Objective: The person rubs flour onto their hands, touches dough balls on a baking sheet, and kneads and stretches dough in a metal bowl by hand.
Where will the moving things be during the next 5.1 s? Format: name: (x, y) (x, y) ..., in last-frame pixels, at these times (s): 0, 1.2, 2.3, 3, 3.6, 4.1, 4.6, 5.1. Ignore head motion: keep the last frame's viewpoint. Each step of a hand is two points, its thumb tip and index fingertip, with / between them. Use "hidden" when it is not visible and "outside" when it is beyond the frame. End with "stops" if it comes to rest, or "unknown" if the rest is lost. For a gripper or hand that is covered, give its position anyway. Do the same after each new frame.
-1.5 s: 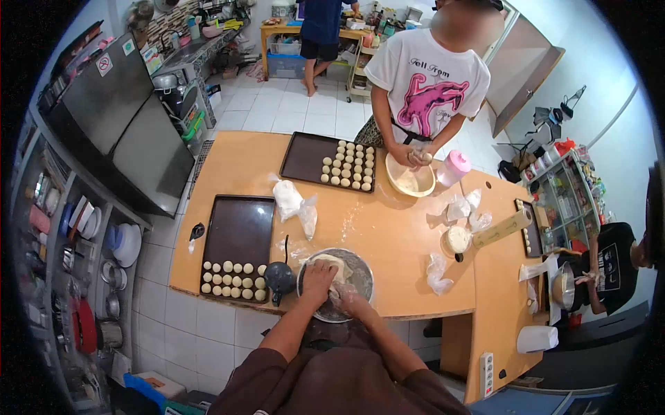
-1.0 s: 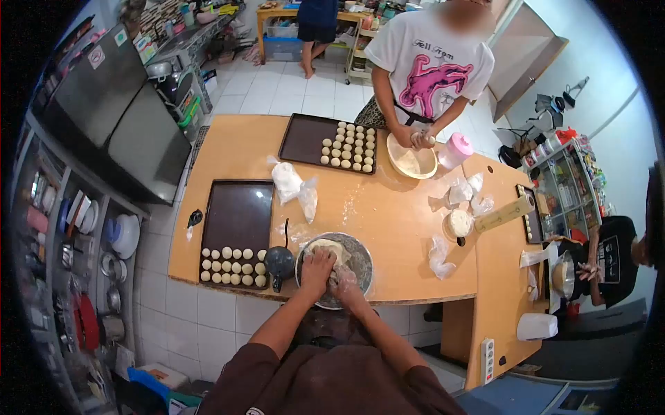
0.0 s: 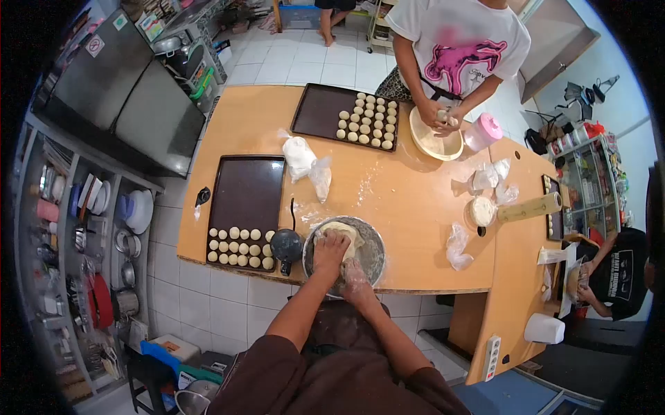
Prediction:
small dough ball: hidden hidden (361, 260) (349, 278) hidden hidden hidden hidden
left hand: (335, 253)/(343, 237) (342, 251)/(351, 238) (359, 279)/(359, 247) (351, 260)/(367, 264) (369, 274)/(385, 268) (341, 268)/(372, 258) (353, 275)/(376, 258) (336, 281)/(362, 255)
right hand: (342, 281)/(341, 265) (350, 282)/(343, 266) (373, 257)/(366, 256) (351, 281)/(363, 251) (360, 277)/(358, 235) (352, 308)/(360, 261) (347, 292)/(356, 262) (341, 305)/(349, 267)

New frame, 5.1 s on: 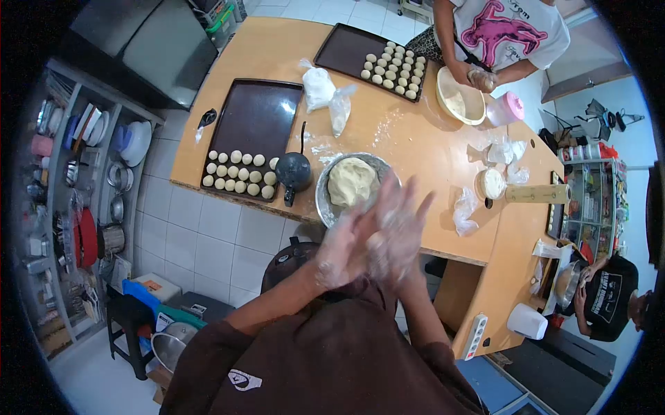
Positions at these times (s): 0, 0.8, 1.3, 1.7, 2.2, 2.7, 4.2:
left hand: (360, 199)/(388, 181) (367, 183)/(394, 177) (377, 183)/(394, 177) (377, 190)/(394, 184) (363, 170)/(384, 166) (362, 223)/(374, 219) (326, 173)/(362, 163)
right hand: (353, 236)/(370, 193) (327, 265)/(323, 228) (350, 229)/(361, 184) (365, 211)/(377, 171) (352, 222)/(361, 179) (348, 237)/(358, 208) (332, 218)/(340, 172)

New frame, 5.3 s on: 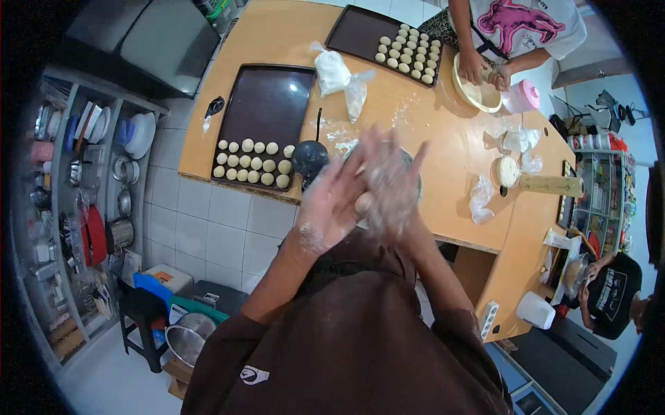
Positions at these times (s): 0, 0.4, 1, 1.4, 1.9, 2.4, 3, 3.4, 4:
small dough ball: (365, 204) hidden hidden hidden hidden hidden hidden hidden (252, 178)
left hand: (341, 156)/(377, 142) (326, 154)/(364, 141) (357, 175)/(392, 166) (371, 189)/(396, 177) (381, 183)/(405, 167) (330, 176)/(371, 176) (262, 146)/(298, 132) (264, 156)/(292, 141) (250, 157)/(265, 159)
right hand: (346, 213)/(346, 161) (324, 199)/(322, 151) (361, 184)/(384, 145) (372, 207)/(375, 153) (367, 248)/(361, 208) (298, 223)/(286, 180) (247, 216)/(236, 175) (223, 211)/(208, 169) (235, 160)/(243, 117)

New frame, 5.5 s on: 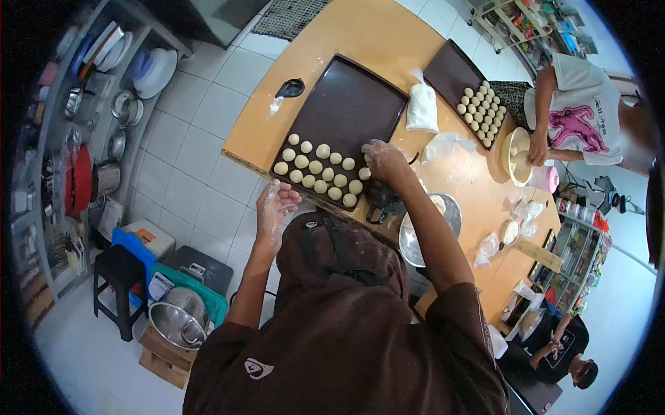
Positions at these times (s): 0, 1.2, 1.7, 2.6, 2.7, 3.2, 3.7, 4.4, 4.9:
large lump of dough: (437, 204) (437, 204) (437, 204) (439, 208) (440, 208) (441, 220) (458, 257) (461, 270) (466, 251)
left hand: (275, 182)/(289, 187) (277, 181)/(290, 186) (287, 181)/(299, 186) (389, 251)/(384, 258) (405, 254)/(394, 253) (404, 222)/(400, 217) (453, 242)/(446, 236) (464, 238)/(464, 237) (465, 232)/(458, 226)
right hand: (371, 159)/(368, 153) (376, 161)/(367, 153) (475, 221)/(483, 213) (419, 215)/(443, 205) (423, 215)/(444, 204) (447, 220)/(447, 209) (472, 253)/(457, 239) (483, 249)/(468, 248) (484, 240)/(474, 234)

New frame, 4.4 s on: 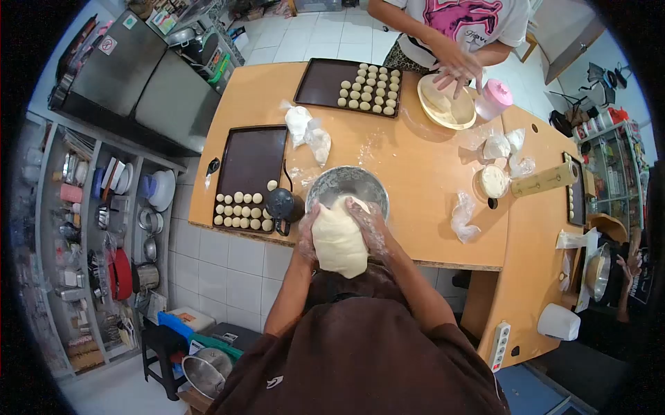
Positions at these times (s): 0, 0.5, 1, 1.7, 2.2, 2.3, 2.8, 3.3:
large lump of dough: (341, 236) (348, 214) (350, 215) (338, 228) (341, 205) (328, 208) (342, 217) (335, 206)
left hand: (315, 199)/(337, 201) (327, 195)/(334, 196) (343, 204)/(336, 193) (322, 236)/(319, 214) (320, 212)/(323, 203) (313, 207)/(323, 199) (329, 224)/(330, 209) (335, 194)/(338, 190)
right hand: (349, 199)/(342, 209) (360, 191)/(357, 194) (372, 179)/(373, 192) (374, 173)/(380, 183) (361, 173)/(370, 173) (325, 214)/(337, 195) (354, 186)/(349, 195) (336, 186)/(343, 193)

